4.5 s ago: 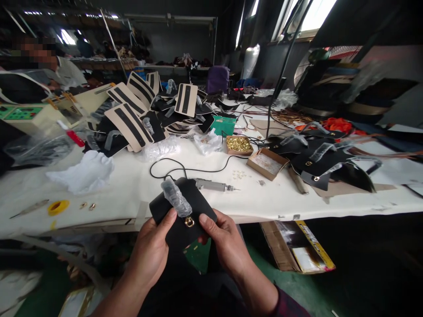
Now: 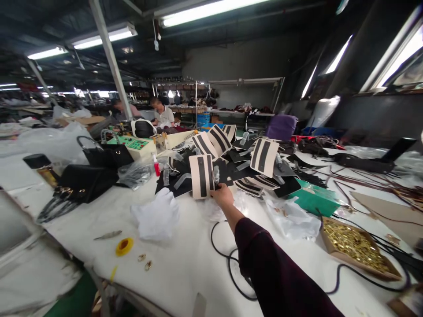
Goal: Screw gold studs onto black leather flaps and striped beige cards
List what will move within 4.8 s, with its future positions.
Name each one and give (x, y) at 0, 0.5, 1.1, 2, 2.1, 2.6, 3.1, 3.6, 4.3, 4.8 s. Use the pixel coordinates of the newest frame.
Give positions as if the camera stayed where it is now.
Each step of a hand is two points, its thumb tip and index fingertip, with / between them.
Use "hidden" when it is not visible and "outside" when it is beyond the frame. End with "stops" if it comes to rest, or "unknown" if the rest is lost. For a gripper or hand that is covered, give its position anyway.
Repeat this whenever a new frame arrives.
black leather flap with striped beige back: (202, 176) (206, 185) outside outside outside outside outside outside outside outside
small gold ring stud: (148, 265) (148, 265) (148, 265) (146, 269) (147, 265) (152, 260) outside outside outside outside
right hand: (212, 191)/(218, 185) (217, 192)/(213, 188) outside (145, 281)/(142, 274) (143, 276)/(143, 267) (143, 269)/(146, 270) outside outside outside outside

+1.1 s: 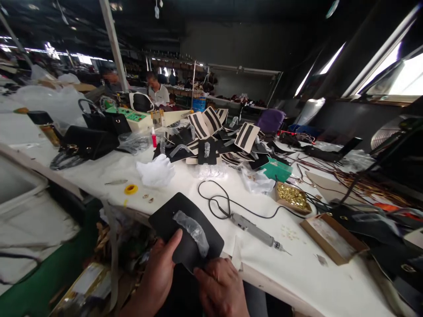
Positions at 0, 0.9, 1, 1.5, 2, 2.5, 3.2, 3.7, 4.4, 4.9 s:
black leather flap with striped beige back: (187, 233) (134, 258) (130, 256) (130, 250) (151, 246) (164, 250) (172, 250) (174, 250) (173, 249) (190, 264)
small gold ring stud: (150, 200) (151, 202) (151, 200) (157, 192) (156, 227) (168, 234) (177, 241) (179, 243) (176, 236) hidden
left hand: (181, 231)/(182, 241) (130, 248)/(139, 248) (125, 247)/(135, 247) (125, 237)/(136, 236) (145, 240)/(151, 234) (159, 248)/(164, 241) (169, 255)/(175, 243) (171, 263)/(178, 251) (174, 279)/(175, 243) (192, 315)/(184, 235)
right hand: (204, 278)/(193, 273) (152, 204)/(150, 201) (150, 202)/(149, 199) (153, 191)/(154, 194) (156, 226)/(154, 231) (171, 235)/(169, 241) (182, 244)/(178, 243) (183, 245)/(179, 245) (179, 258)/(178, 236) (196, 259)/(191, 243)

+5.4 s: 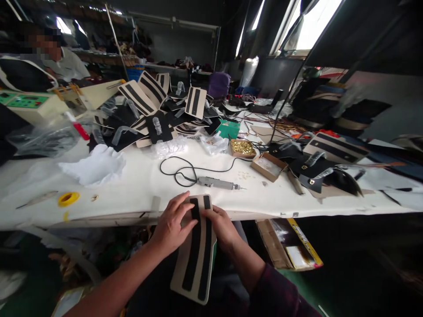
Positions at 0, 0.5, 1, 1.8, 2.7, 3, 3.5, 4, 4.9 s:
black leather flap with striped beige back: (195, 249) (200, 241) (203, 241) (207, 239) (207, 242) (207, 238) (207, 236) (207, 240) (210, 243)
tiny gold screw: hidden hidden hidden hidden hidden hidden hidden (246, 177) (202, 201)
left hand: (192, 216)/(195, 206) (193, 214)/(194, 204) (197, 214)/(198, 205) (200, 214)/(200, 202) (198, 206)/(199, 202) stops
right hand: (202, 211)/(198, 210) (198, 206)/(198, 210) (200, 203)/(205, 204) (204, 204)/(205, 201) (203, 205)/(206, 199) (216, 194)/(216, 187) (248, 179)/(247, 179) (247, 176)/(249, 180) (205, 202)/(205, 203)

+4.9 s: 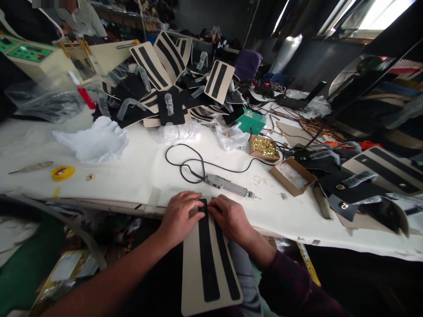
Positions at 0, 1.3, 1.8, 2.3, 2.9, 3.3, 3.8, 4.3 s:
grey corded electric screwdriver: (229, 186) (229, 186) (229, 186) (229, 186) (234, 168) (241, 175) (231, 179) (226, 180)
right hand: (211, 207)/(210, 209) (206, 208)/(207, 207) (205, 208)/(206, 208) (212, 199)/(212, 200) (234, 178)/(228, 176) (215, 179)/(216, 191) (206, 183)/(210, 194) (202, 185)/(207, 195)

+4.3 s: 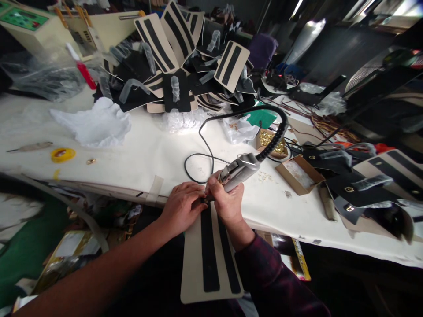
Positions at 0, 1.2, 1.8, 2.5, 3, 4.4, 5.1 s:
black leather flap with striped beige back: (210, 249) (210, 247) (219, 249) (204, 245) (152, 270) (90, 247) (182, 287)
small gold ring stud: (91, 161) (91, 161) (91, 161) (91, 161) (91, 161) (87, 201) (195, 268)
grey corded electric screwdriver: (235, 174) (227, 172) (238, 178) (242, 181) stops
left hand: (205, 204)/(208, 197) (205, 204)/(208, 197) (204, 206)/(207, 188) (174, 233)/(172, 213) (165, 263)/(170, 243) (60, 261)/(93, 236) (173, 275)/(187, 266)
right hand: (209, 177)/(212, 188) (203, 183)/(210, 187) (236, 182)/(241, 172) (256, 270)/(245, 257) (173, 286)/(157, 284) (73, 206)/(97, 196) (198, 273)/(193, 259)

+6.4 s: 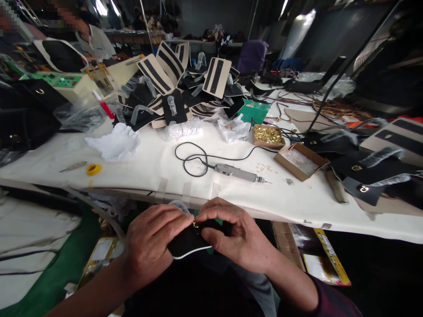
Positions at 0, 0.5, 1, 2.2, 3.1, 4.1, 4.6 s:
black leather flap with striped beige back: (190, 236) (208, 225) (195, 214) (194, 225) stops
small gold ring stud: (196, 225) (208, 219) hidden hidden hidden hidden hidden
left hand: (185, 230)/(194, 221) (197, 223)/(209, 219) (201, 198)/(206, 200) (203, 196)/(205, 188) (204, 192)/(206, 188) stops
right hand: (202, 232)/(196, 225) (210, 228)/(207, 222) (205, 197)/(206, 199) (207, 192)/(208, 192) (209, 190)/(212, 184) (280, 174)/(278, 174) (281, 167)/(281, 172)

